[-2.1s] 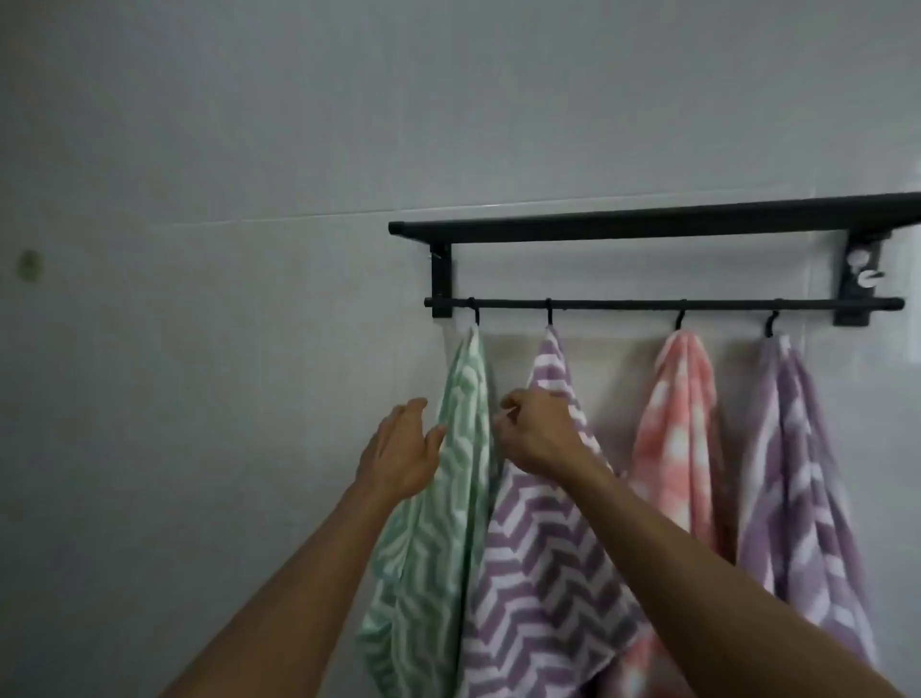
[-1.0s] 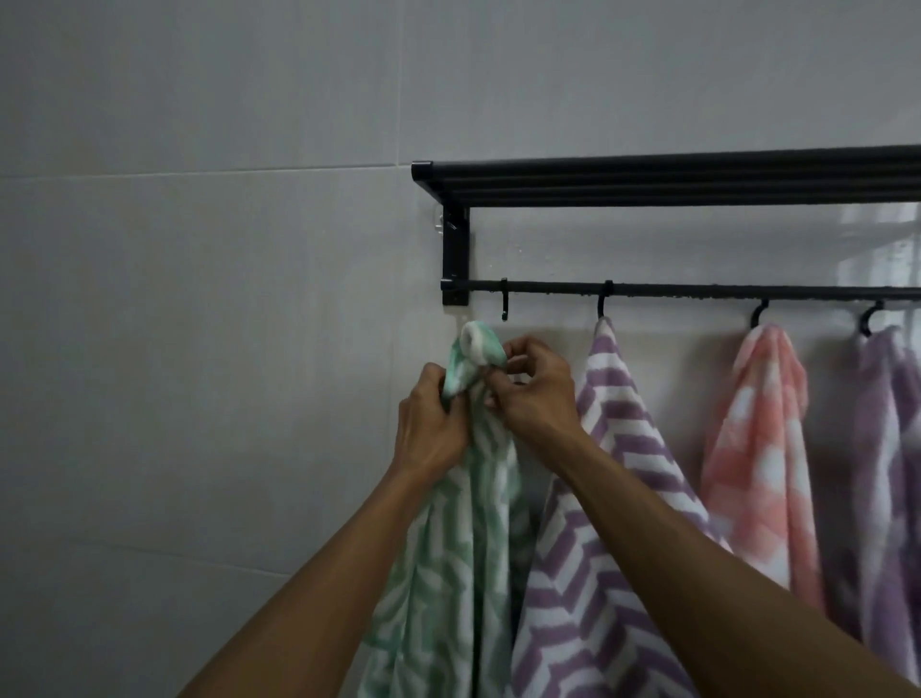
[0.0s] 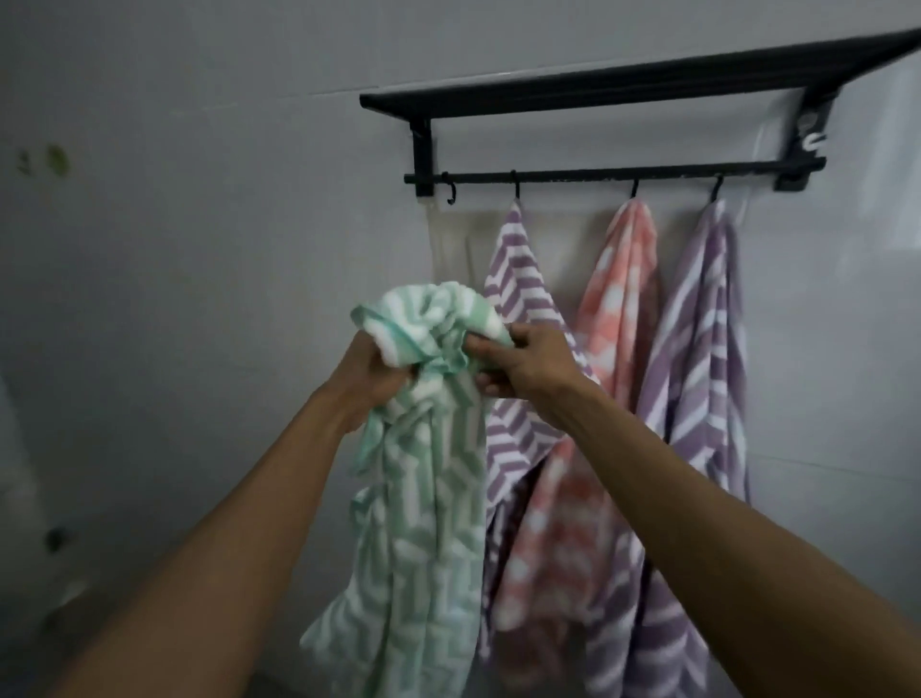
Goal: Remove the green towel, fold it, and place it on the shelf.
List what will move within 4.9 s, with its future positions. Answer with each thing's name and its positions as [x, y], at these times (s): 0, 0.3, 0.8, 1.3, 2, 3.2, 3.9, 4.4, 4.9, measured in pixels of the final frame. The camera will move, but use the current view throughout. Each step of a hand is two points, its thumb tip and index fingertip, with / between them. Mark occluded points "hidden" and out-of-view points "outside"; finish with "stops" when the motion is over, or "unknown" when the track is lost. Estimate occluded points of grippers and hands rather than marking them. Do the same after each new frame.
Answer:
green chevron towel: [422, 489] [476, 563] [539, 584] [472, 578] [438, 527] [442, 565] [495, 575] [471, 575] [448, 575]
left hand: [442, 356]/[435, 337] [459, 328]/[459, 342] [400, 390]/[372, 392] [470, 416]/[443, 406] [411, 330]/[402, 372] [433, 308]/[433, 281] [441, 351]/[434, 374] [469, 372]/[459, 378] [449, 370]/[422, 328]
right hand: [464, 343]/[471, 347] [551, 561]/[559, 534] [601, 411]/[595, 431] [426, 411]/[453, 388] [534, 354]/[543, 343] [459, 384]/[462, 393] [496, 325]/[504, 348] [480, 341]/[490, 352] [529, 383]/[528, 409]

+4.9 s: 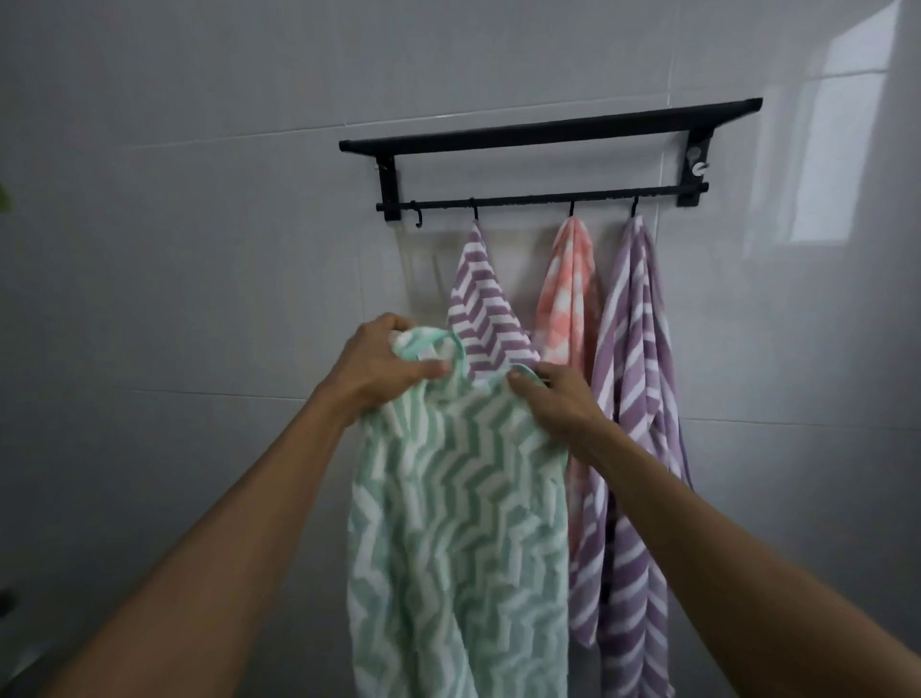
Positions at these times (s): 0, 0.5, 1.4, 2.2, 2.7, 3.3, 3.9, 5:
green chevron towel: [460, 525] [473, 520] [473, 520] [459, 528] [469, 531] [476, 526] [501, 519] [520, 532]
left hand: [450, 364]/[422, 334] [437, 343]/[432, 344] [430, 383]/[402, 350] [441, 394]/[423, 390] [443, 390]/[436, 395] [436, 375]/[440, 388] [474, 390]/[476, 382] [482, 382]/[490, 379]
right hand: [508, 370]/[508, 391] [498, 451]/[511, 454] [520, 412]/[525, 433] [520, 380]/[513, 359] [535, 432]/[485, 394] [520, 422]/[481, 416] [486, 378]/[497, 399] [484, 371]/[496, 383]

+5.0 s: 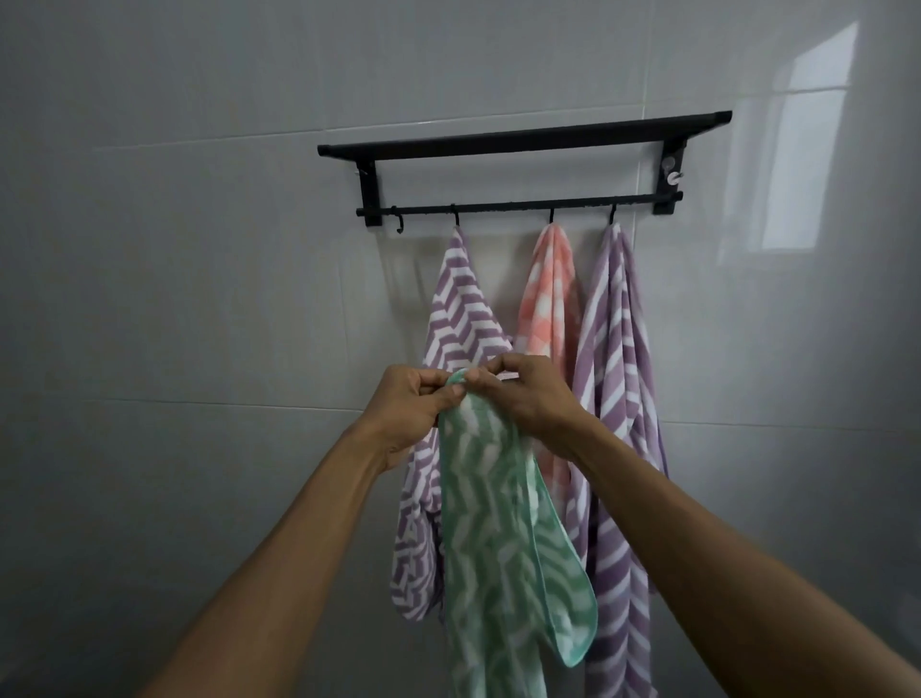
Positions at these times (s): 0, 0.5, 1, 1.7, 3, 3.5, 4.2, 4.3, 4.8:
green chevron towel: [501, 540] [429, 521] [464, 526] [479, 507] [516, 548] [518, 541] [525, 571] [529, 556] [528, 564]
left hand: [462, 389]/[470, 386] [337, 340]/[354, 342] [320, 347]/[334, 348] [333, 325]/[338, 336] [387, 439]/[399, 444] [430, 444]/[430, 456] [410, 445]/[414, 447] [409, 417]/[406, 419] [415, 437]/[420, 445]
right hand: [464, 378]/[476, 389] [579, 498]/[586, 502] [615, 357]/[613, 339] [613, 312]/[620, 321] [632, 419]/[620, 434] [609, 421]/[607, 455] [633, 412]/[621, 418] [648, 390]/[621, 402] [648, 382]/[632, 389]

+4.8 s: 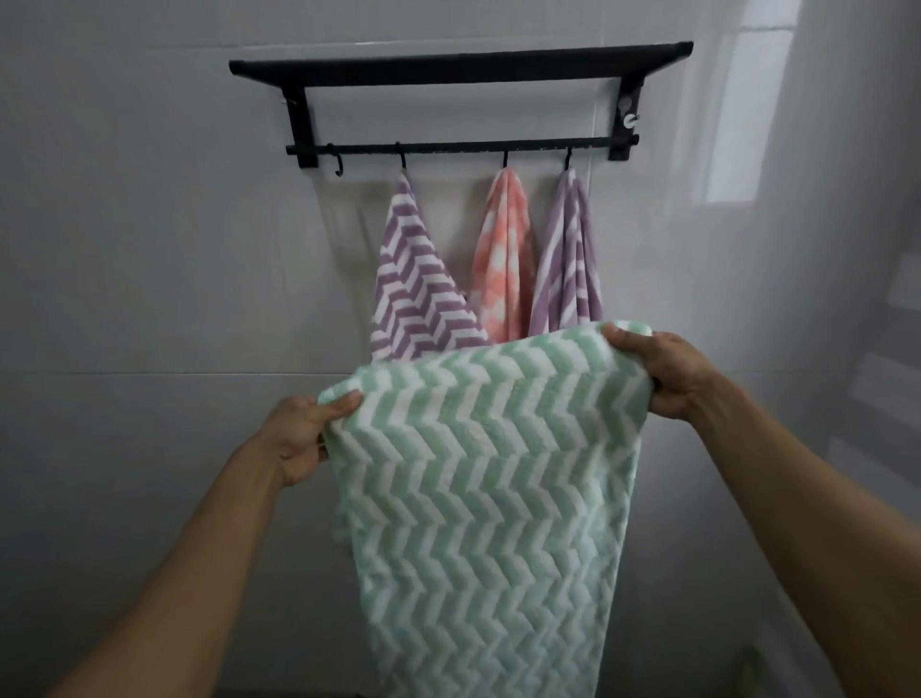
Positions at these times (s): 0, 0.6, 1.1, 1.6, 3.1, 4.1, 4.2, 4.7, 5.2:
green chevron towel: [486, 518] [490, 518] [498, 523] [491, 527] [485, 552] [480, 543] [470, 538] [466, 545] [470, 548]
left hand: [365, 399]/[371, 407] [381, 377]/[383, 385] [365, 373]/[371, 376] [369, 382]/[369, 383] [360, 359]/[343, 353] [331, 349]/[321, 351] [330, 350]/[320, 355] [328, 365]/[324, 360] [343, 365]/[339, 359]
right hand: [604, 332]/[588, 340] [607, 363]/[583, 374] [612, 373]/[592, 374] [608, 382]/[601, 376] [614, 353]/[618, 356] [593, 347]/[598, 350] [591, 339]/[594, 343] [588, 361]/[595, 353] [597, 369]/[596, 358]

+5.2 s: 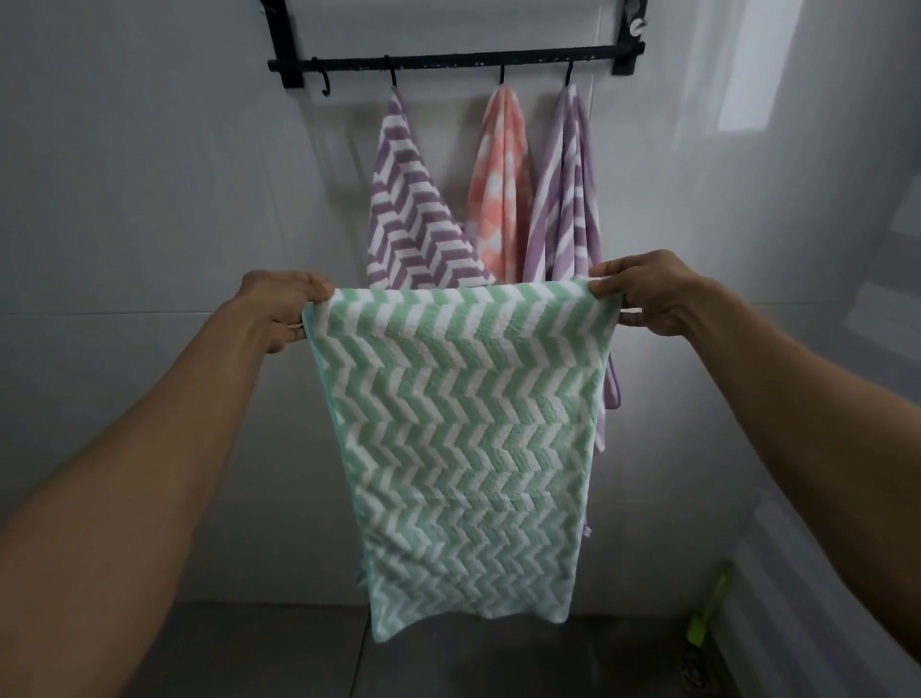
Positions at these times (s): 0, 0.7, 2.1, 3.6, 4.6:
green chevron towel: [463, 458] [467, 467] [480, 449] [495, 418] [475, 415]
left hand: [337, 289]/[333, 283] [358, 346]/[348, 310] [335, 242]/[348, 266] [373, 307]/[348, 287] [354, 278]/[346, 288]
right hand: [588, 290]/[588, 280] [608, 336]/[600, 308] [600, 299]/[578, 323] [604, 294]/[618, 276] [607, 276]/[606, 292]

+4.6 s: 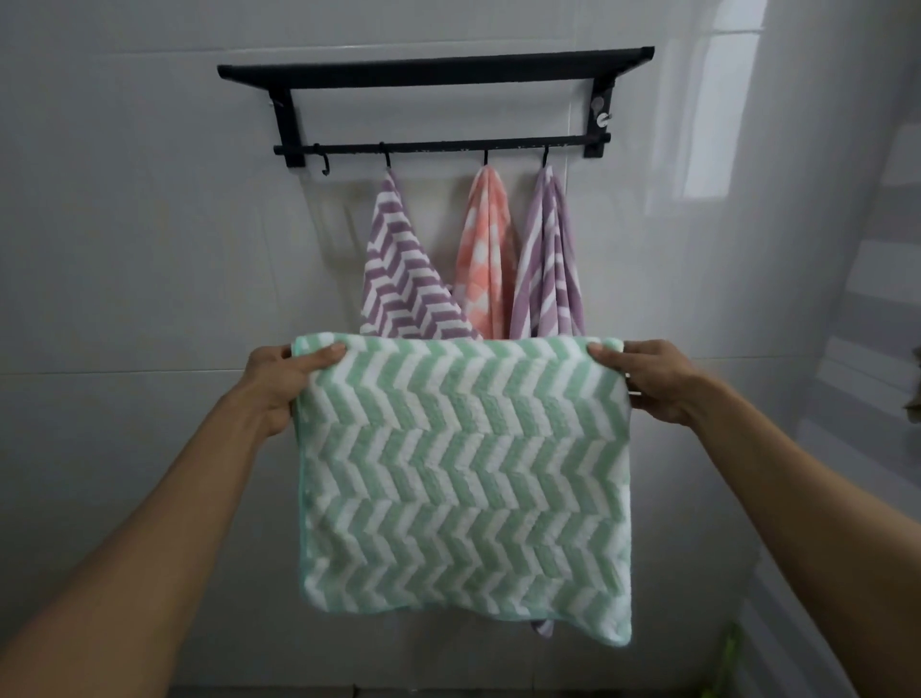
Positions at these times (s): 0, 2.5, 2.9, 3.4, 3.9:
green chevron towel: [465, 478] [442, 405] [446, 481] [440, 469] [402, 418]
left hand: [349, 345]/[340, 354] [304, 367]/[306, 386] [314, 420]/[339, 446] [331, 416]/[337, 434] [271, 360]/[272, 392]
right hand: [587, 342]/[587, 355] [577, 362]/[560, 358] [569, 456]/[563, 449] [596, 416]/[546, 454] [512, 392]/[521, 412]

